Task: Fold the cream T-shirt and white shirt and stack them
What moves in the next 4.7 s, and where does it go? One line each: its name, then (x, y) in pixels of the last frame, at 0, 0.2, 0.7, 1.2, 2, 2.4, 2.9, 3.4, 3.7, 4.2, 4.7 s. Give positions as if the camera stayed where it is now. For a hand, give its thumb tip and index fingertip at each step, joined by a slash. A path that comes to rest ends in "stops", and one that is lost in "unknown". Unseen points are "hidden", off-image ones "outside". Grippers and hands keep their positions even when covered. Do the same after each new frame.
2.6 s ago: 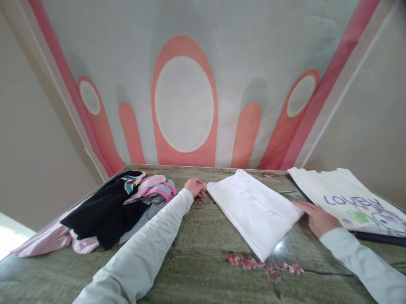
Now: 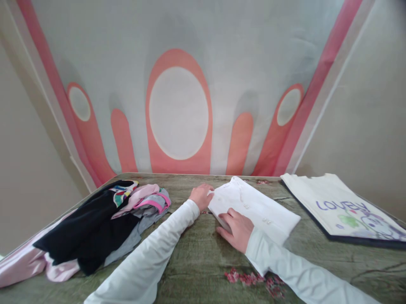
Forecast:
white buttoned shirt: (255, 215) (249, 220) (247, 217) (227, 214) (226, 215) (225, 214) (225, 214) (225, 215) (227, 214) (229, 219) (229, 219)
left hand: (213, 195)/(214, 191) (226, 206)/(224, 195) (221, 206)/(222, 191) (214, 188)/(218, 177) (270, 281)/(260, 235) (265, 278)/(260, 253) (262, 276)/(257, 265) (257, 269)/(256, 267) (255, 249)/(250, 238) (212, 221)/(209, 204) (189, 216)/(187, 207)
right hand: (220, 227)/(220, 218) (245, 203)/(243, 200) (273, 212)/(273, 204) (254, 255)/(245, 243) (259, 192)/(259, 187) (264, 192)/(263, 189) (262, 191)/(262, 186) (264, 194)/(261, 191) (261, 192)/(257, 185) (249, 202)/(250, 191) (240, 256)/(236, 229)

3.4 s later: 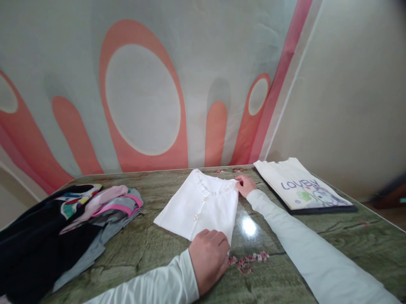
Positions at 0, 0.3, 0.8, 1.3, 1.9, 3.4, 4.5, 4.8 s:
white buttoned shirt: (201, 209) (203, 207) (206, 212) (204, 213) (213, 208) (220, 204) (220, 202) (223, 205)
left hand: (228, 257)/(228, 255) (226, 239)/(223, 228) (187, 217)/(184, 200) (162, 216)/(161, 207) (187, 248)/(194, 232) (238, 262)/(241, 229) (239, 254)/(239, 224) (203, 201)/(202, 190)
right hand: (238, 184)/(236, 181) (235, 182)/(232, 176) (224, 193)/(226, 182) (213, 248)/(209, 221) (260, 222)/(250, 224) (247, 218)/(241, 202) (252, 211)/(246, 197) (257, 203)/(256, 193)

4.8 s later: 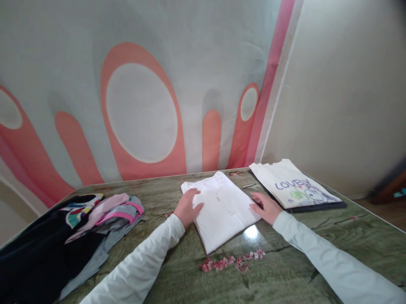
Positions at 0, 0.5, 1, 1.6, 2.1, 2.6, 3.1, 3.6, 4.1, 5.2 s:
white buttoned shirt: (221, 209) (219, 207) (221, 206) (244, 201) (283, 173) (295, 179) (298, 180) (294, 182) (300, 177) (290, 187)
grey T-shirt with pink collar: (115, 226) (115, 226) (115, 226) (115, 226) (115, 226) (115, 226) (115, 226) (115, 226) (115, 226) (137, 216)
left hand: (202, 205)/(201, 194) (188, 189)/(184, 186) (195, 186)/(195, 184) (207, 185)/(209, 182) unknown
right hand: (253, 205)/(252, 195) (242, 202)/(249, 199) (243, 200)/(243, 196) (255, 189)/(248, 183) (296, 158)/(289, 155) (319, 182)/(317, 180) (321, 183)/(318, 180) (323, 182)/(323, 181) (280, 193)/(278, 184) (208, 223)/(206, 210)

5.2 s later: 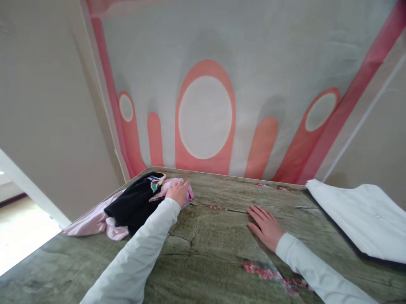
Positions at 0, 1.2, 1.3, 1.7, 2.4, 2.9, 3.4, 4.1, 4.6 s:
grey T-shirt with pink collar: (187, 196) (177, 170) (180, 166) (268, 204) (260, 220) (263, 224) (255, 225) (257, 229) (261, 231)
light pink garment: (167, 188) (167, 188) (167, 188) (167, 188) (188, 199) (200, 196) stops
left hand: (185, 195)/(191, 183) (149, 147)/(157, 143) (156, 145)/(166, 140) (260, 205)/(268, 182) (194, 200)/(199, 186) (255, 218)/(249, 210) (211, 170)/(211, 168) (239, 210)/(236, 189) (224, 197)/(228, 184)
right hand: (250, 224)/(248, 211) (249, 224)/(247, 210) (249, 222)/(247, 209) (266, 204)/(269, 181) (289, 192)/(283, 194) (285, 192)/(281, 191) (276, 206)/(275, 200) (280, 198)/(281, 200) (306, 206)/(309, 206)

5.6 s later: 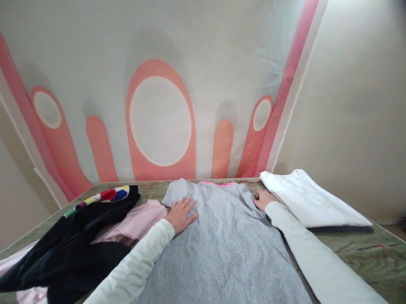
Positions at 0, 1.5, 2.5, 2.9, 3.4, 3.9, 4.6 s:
grey T-shirt with pink collar: (222, 245) (221, 239) (221, 232) (220, 231) (216, 230) stops
light pink garment: (134, 223) (122, 220) (122, 228) stops
left hand: (197, 216)/(197, 202) (158, 207)/(160, 199) (194, 182)/(193, 182) (189, 181)/(186, 179) (186, 184)/(183, 183) (182, 187)/(181, 188) (189, 180)/(189, 176)
right hand: (254, 200)/(255, 196) (258, 189)/(253, 188) (252, 185)/(252, 181) (254, 181)/(252, 177) (228, 193)/(228, 185) (226, 191)/(228, 184) (223, 189)/(228, 185)

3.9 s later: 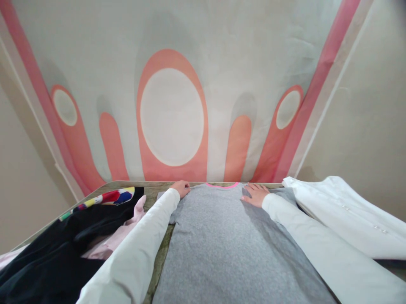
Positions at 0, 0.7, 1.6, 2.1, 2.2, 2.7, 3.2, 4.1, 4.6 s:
grey T-shirt with pink collar: (228, 243) (228, 245) (236, 254) (236, 254) (236, 254) (236, 254) (236, 254) (232, 253) (231, 251)
left hand: (192, 190)/(190, 190) (200, 182)/(200, 178) (228, 208)/(225, 195) unknown
right hand: (242, 198)/(244, 188) (238, 195)/(244, 189) (233, 197)/(237, 188) (246, 217)/(244, 203) (255, 218)/(255, 204) (266, 234)/(264, 215) (287, 231)/(281, 220) (292, 218)/(292, 206) (283, 195)/(287, 195)

